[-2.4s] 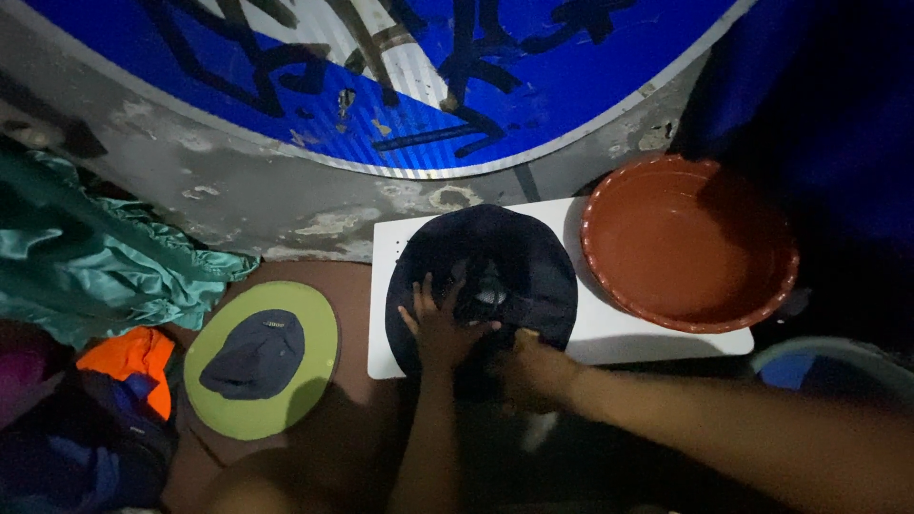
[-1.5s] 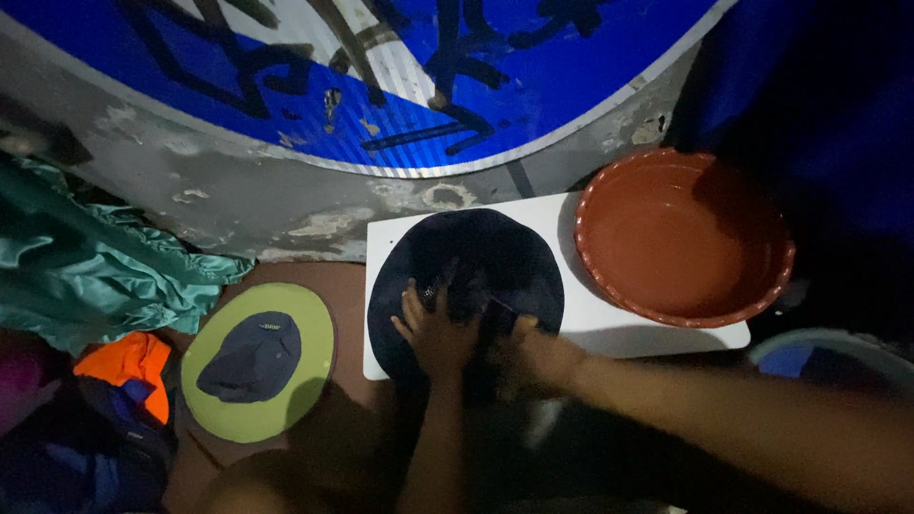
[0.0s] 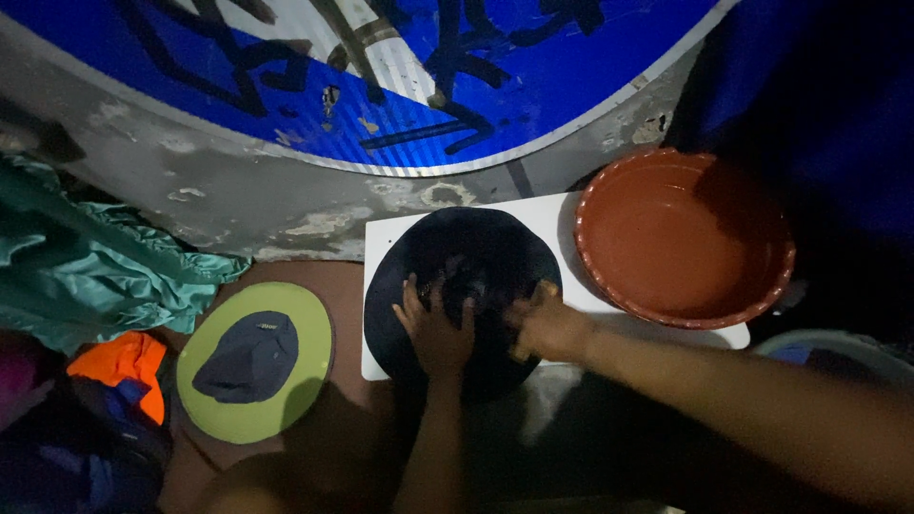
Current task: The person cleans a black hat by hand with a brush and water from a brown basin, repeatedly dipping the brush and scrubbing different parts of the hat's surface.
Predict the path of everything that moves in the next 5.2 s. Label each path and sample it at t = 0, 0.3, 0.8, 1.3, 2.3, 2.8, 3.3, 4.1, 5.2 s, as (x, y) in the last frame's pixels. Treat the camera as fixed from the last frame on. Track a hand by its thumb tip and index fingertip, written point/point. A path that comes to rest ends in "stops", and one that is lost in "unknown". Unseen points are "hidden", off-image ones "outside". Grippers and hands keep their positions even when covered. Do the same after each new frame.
yellow wooden scrub brush: (533, 320) (549, 277) (546, 285) (552, 284) (547, 286) (540, 293) (538, 302) (533, 302) (545, 282)
left hand: (472, 299)/(442, 280) (474, 299)/(439, 291) (487, 310)/(445, 283) (502, 318)/(452, 283) (497, 312)/(446, 280) (491, 312)/(446, 278) (484, 314)/(449, 276) (474, 310)/(445, 288) (478, 303)/(438, 286)
right hand: (518, 327)/(525, 335) (531, 290)/(541, 295) (529, 305)/(534, 300) (534, 303)/(537, 305) (531, 303)/(545, 301) (527, 307)/(524, 313) (518, 313)/(520, 308) (517, 320)/(531, 324) (539, 304)/(548, 306)

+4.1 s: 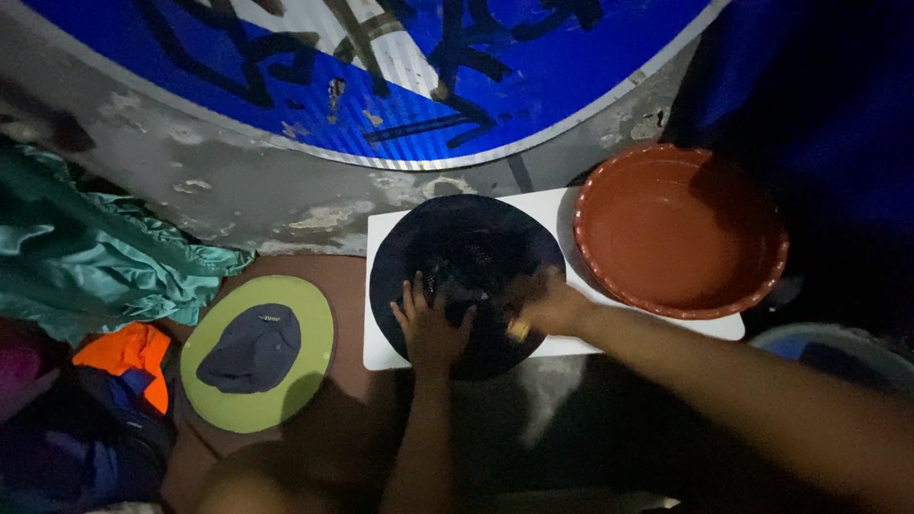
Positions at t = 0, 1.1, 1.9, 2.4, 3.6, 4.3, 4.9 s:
yellow wooden scrub brush: (533, 303) (545, 284) (514, 350) (508, 358) (544, 287) (501, 373) (508, 356)
left hand: (475, 310)/(446, 288) (478, 303)/(439, 286) (490, 320)/(452, 285) (479, 306)/(452, 282) (494, 314)/(442, 288) (483, 314)/(447, 281) (482, 317)/(453, 286)
right hand: (517, 320)/(531, 325) (539, 305)/(548, 307) (521, 356)/(520, 360) (490, 406)/(494, 370) (529, 298)/(528, 294) (510, 357)/(519, 363) (505, 345)/(503, 351)

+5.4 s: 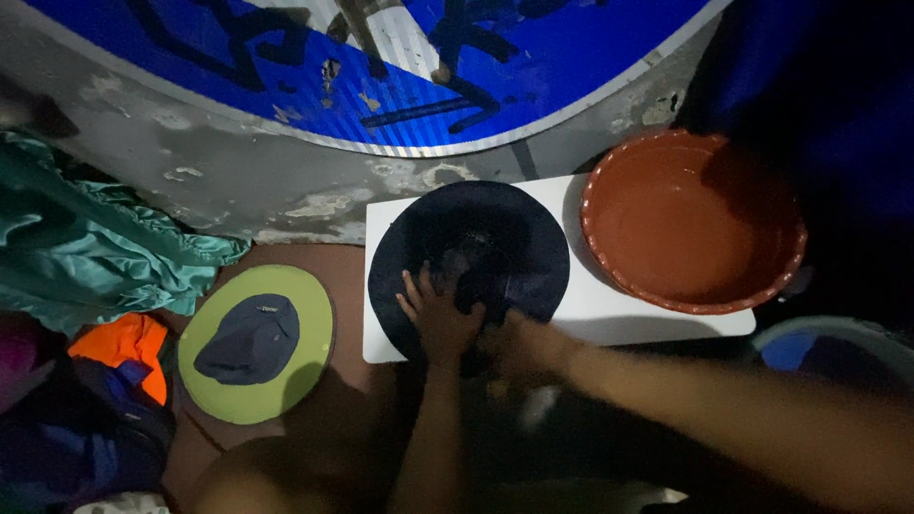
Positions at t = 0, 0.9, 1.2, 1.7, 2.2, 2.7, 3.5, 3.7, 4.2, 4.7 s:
yellow wooden scrub brush: (506, 353) (513, 332) (551, 266) (549, 271) (646, 144) (650, 209) (689, 182) (684, 186) (670, 193) (654, 183)
left hand: (476, 309)/(454, 270) (496, 300)/(457, 272) (492, 296)/(451, 276) (487, 288)/(448, 267) (484, 297)/(452, 274) stops
right hand: (513, 356)/(513, 352) (503, 327)/(517, 334) (524, 274)/(528, 279) (522, 282)/(533, 276) (625, 151)/(640, 122) (642, 240)/(630, 188) (691, 206)/(705, 187) (674, 215)/(683, 192) (651, 207)/(667, 187) (661, 223)/(633, 170)

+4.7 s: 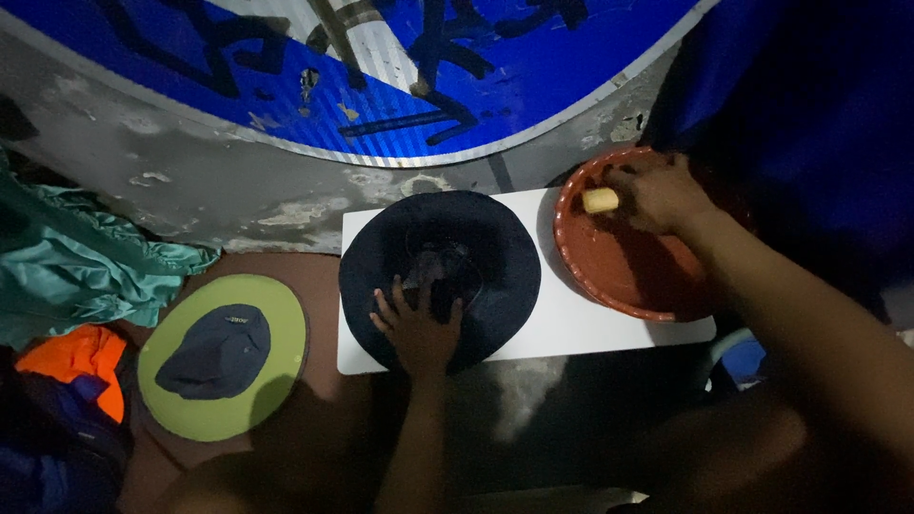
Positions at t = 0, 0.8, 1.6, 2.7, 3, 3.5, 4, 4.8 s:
yellow wooden scrub brush: (624, 194) (498, 299) (526, 278) (509, 289) (509, 300) (519, 281) (518, 282) (496, 342)
right hand: (631, 232)/(605, 182) (498, 312)/(492, 312) (504, 280)/(515, 288) (486, 300)/(501, 298) (492, 327)/(498, 329) (498, 303)/(496, 308) (501, 300)/(509, 295) (498, 338)/(497, 328)

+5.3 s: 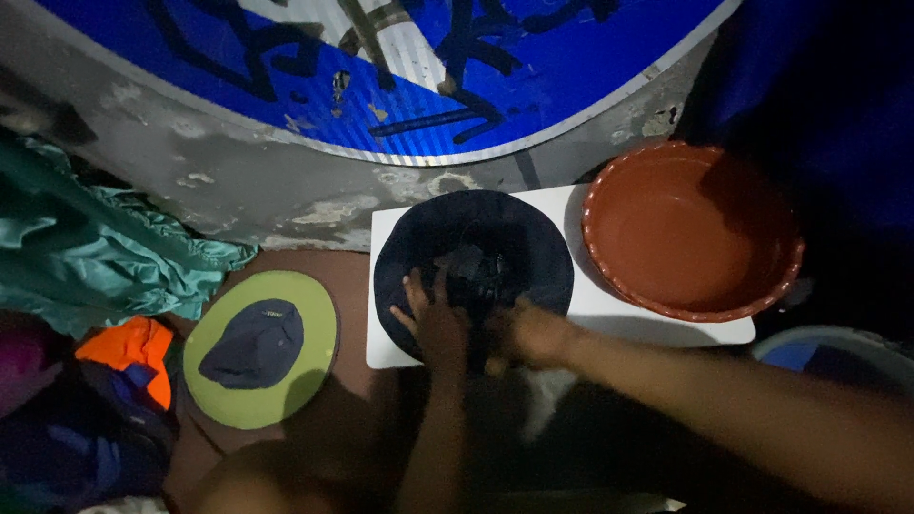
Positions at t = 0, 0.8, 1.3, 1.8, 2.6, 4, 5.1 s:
black brimmed hat: (473, 280) (474, 281) (475, 285) (468, 286) (455, 274) (464, 278) (469, 292)
yellow wooden scrub brush: (508, 336) (512, 332) (511, 349) (535, 282) (513, 311) (516, 330) (547, 319)
left hand: (459, 312)/(447, 276) (457, 308)/(450, 279) (461, 308)/(451, 279) (462, 307)/(451, 281) (476, 294)/(437, 271) (482, 311)/(453, 270) (469, 299)/(443, 273)
right hand: (502, 340)/(502, 340) (515, 321)/(524, 321) (516, 304)/(524, 304) (529, 292)/(531, 288) (493, 329)/(491, 299) (513, 340)/(513, 312) (533, 336)/(543, 306)

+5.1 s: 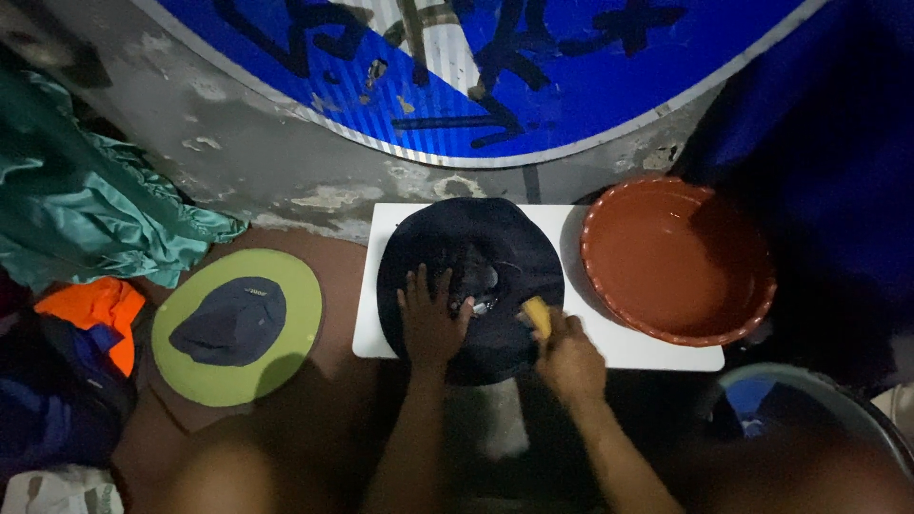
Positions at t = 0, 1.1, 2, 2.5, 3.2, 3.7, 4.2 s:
yellow wooden scrub brush: (543, 326) (534, 317) (538, 317) (512, 333) (648, 259) (669, 224) (675, 216)
left hand: (469, 297)/(447, 268) (462, 290)/(432, 258) (459, 291)/(432, 266) (458, 290)/(431, 266) (452, 289)/(431, 270) (453, 286)/(432, 271) (473, 293)/(438, 274)
right hand: (528, 341)/(540, 313) (521, 331)/(541, 311) (519, 344)/(531, 330) (498, 351)/(512, 321) (649, 263)/(658, 273) (663, 228)/(681, 228) (653, 232)/(677, 225)

